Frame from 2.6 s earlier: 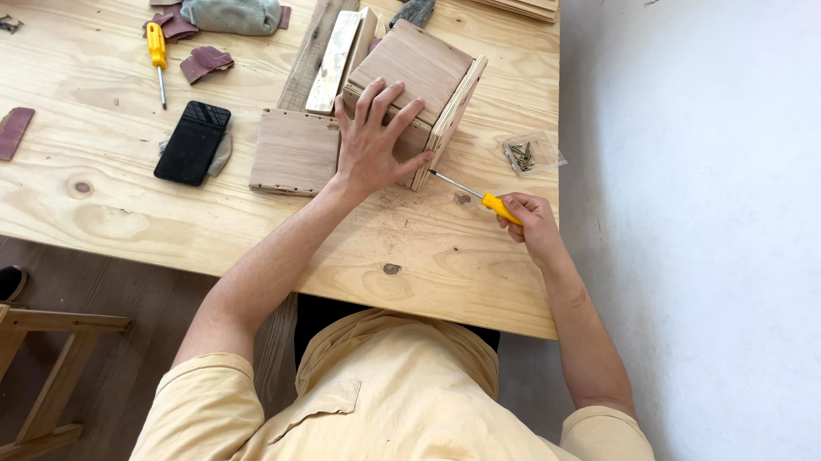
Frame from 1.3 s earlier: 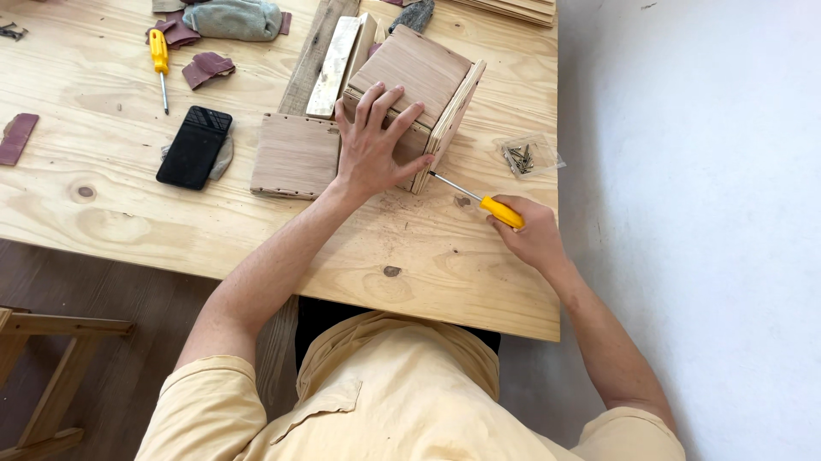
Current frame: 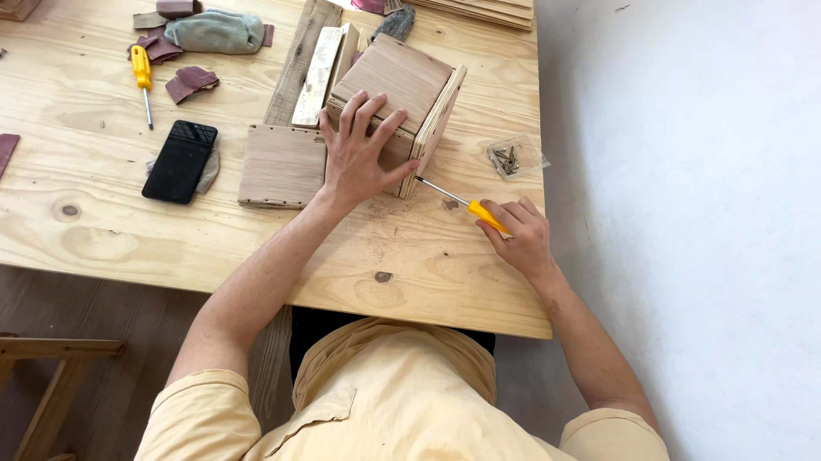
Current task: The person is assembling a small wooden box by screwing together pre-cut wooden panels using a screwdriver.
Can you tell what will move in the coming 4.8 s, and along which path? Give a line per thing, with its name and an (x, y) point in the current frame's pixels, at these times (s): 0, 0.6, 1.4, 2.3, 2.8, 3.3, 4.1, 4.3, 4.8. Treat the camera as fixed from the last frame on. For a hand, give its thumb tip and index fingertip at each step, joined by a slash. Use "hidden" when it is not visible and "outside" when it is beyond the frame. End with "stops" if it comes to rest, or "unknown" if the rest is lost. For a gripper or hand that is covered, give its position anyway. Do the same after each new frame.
right hand: (480, 219)/(481, 201) (481, 220)/(481, 213) (480, 225)/(480, 216) (482, 221)/(475, 225) (477, 228)/(473, 229) (480, 222)/(476, 215) (485, 225)/(475, 235) (479, 226)/(482, 224) (483, 222)/(488, 205)

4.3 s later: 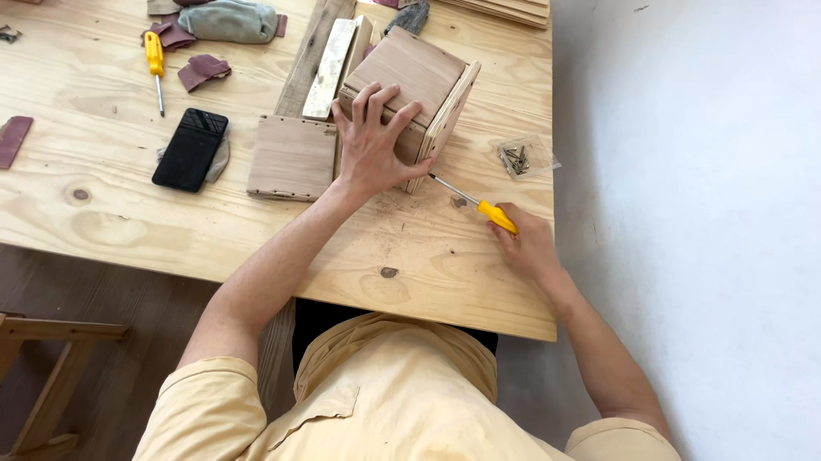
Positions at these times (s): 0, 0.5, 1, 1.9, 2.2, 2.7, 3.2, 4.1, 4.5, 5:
right hand: (485, 226)/(489, 224) (489, 222)/(495, 205) (492, 223)/(492, 205) (494, 217)/(485, 222) (495, 217)/(492, 214) (488, 228)/(493, 211) (491, 225)/(494, 209) stops

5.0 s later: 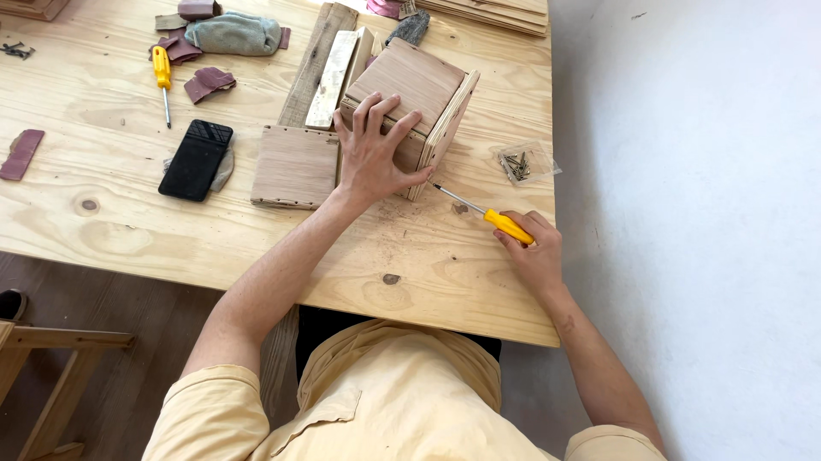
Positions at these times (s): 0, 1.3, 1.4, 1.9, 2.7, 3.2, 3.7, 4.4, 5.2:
yellow-handled screwdriver: (490, 215) (495, 223) (490, 226) (526, 243) (489, 216) (489, 190) stops
right hand: (495, 231)/(500, 213) (500, 229)/(502, 218) (496, 232)/(498, 221) (434, 184)/(435, 191) (500, 240)/(499, 226) (502, 199)/(498, 188) (498, 201)/(500, 183) (510, 195)/(534, 174) (510, 200)/(529, 179)

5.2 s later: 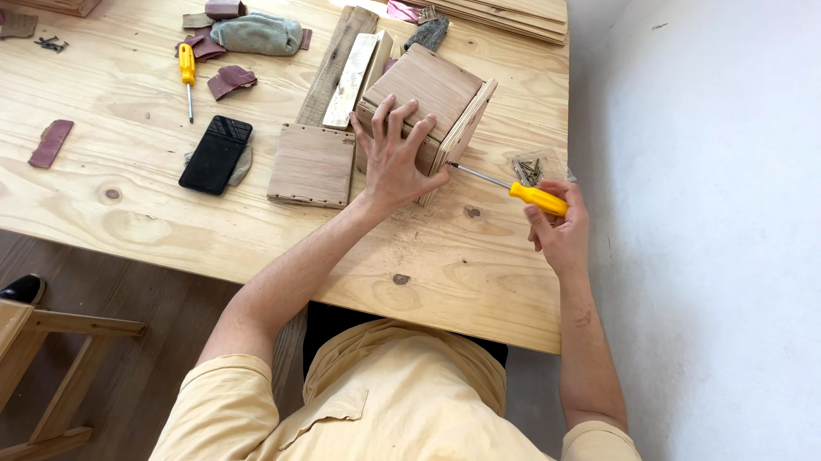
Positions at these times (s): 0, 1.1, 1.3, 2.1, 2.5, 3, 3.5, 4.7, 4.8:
yellow-handled screwdriver: (514, 190) (505, 243) (505, 243) (505, 243) (505, 243) (505, 243) (497, 228) (515, 191) (513, 191)
left hand: (450, 167)/(433, 122) (449, 169)/(435, 121) (445, 175)/(436, 121) (450, 101)/(422, 86) (419, 104)/(392, 85) (415, 144)/(395, 115) (447, 162)/(421, 110) (459, 166)/(442, 122) (460, 166)/(443, 121)
right hand: (527, 206)/(547, 185) (482, 201)/(481, 188) (448, 165)/(452, 164) (502, 161)/(505, 153) (439, 196)/(471, 144) (456, 196)/(477, 148) (518, 252)/(523, 246) (542, 203)/(536, 196) (540, 204)/(534, 196)

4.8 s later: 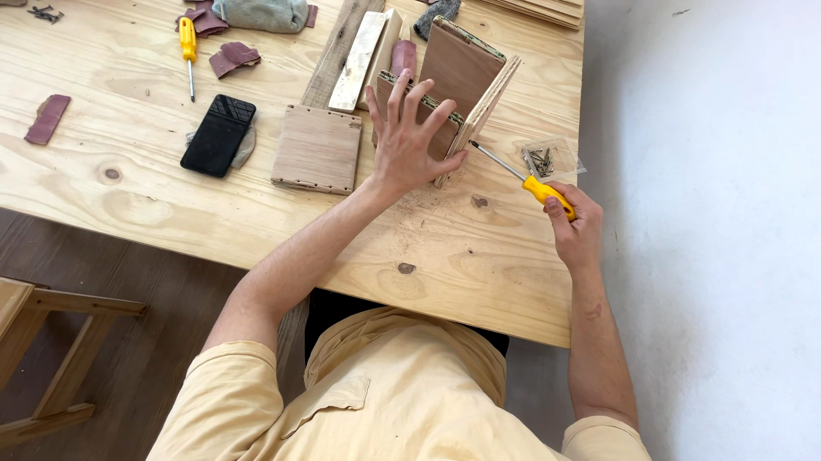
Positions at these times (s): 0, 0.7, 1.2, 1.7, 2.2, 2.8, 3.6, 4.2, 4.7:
yellow-handled screwdriver: (529, 183) (531, 183) (541, 170) (544, 166) (543, 166) (545, 178) (508, 224) stops
left hand: (469, 154)/(453, 106) (464, 151)/(472, 111) (464, 149)/(472, 113) (464, 149)/(460, 119) (464, 149)/(456, 125) stops
right hand: (549, 195)/(543, 187) (549, 192)/(542, 184) (552, 182)/(575, 167) (558, 178)/(583, 160) (577, 171)/(587, 157) (559, 188)/(569, 172) (480, 129)/(477, 130) (475, 154)/(479, 152) (545, 165)/(544, 163)

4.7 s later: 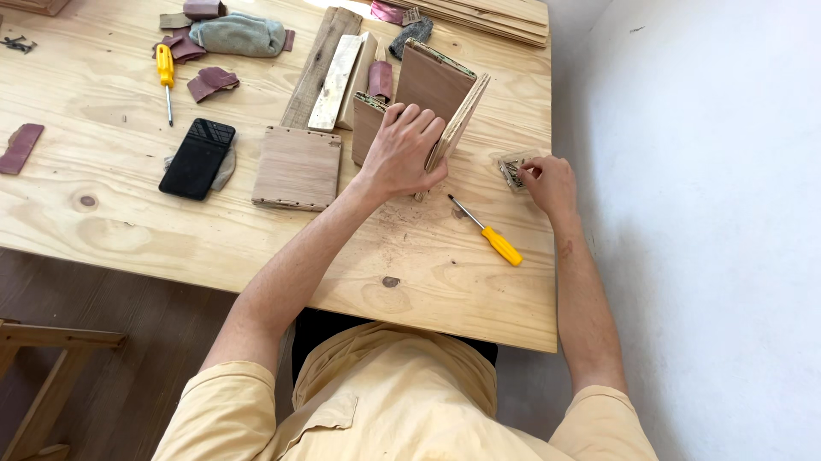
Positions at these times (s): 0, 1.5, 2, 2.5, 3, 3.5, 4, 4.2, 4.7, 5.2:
yellow-handled screwdriver: (488, 232) (512, 181) (516, 177) (515, 179) (516, 179) stops
left hand: (445, 163)/(434, 140) (448, 153)/(432, 138) (447, 154)/(431, 139) (446, 154)/(432, 138) (447, 154)/(434, 139) (447, 153)/(435, 139) (448, 147)/(444, 130) (449, 146)/(442, 130) (450, 146)/(443, 130) (450, 145)/(452, 130)
right hand: (522, 175)/(521, 172) (524, 184)/(519, 176) (528, 185)/(554, 164) (548, 178)/(555, 168) (541, 180)/(550, 169) (544, 180)/(557, 167) (537, 185)/(564, 164) (548, 179)/(566, 166) (551, 179)/(556, 170) (552, 177)/(560, 163)

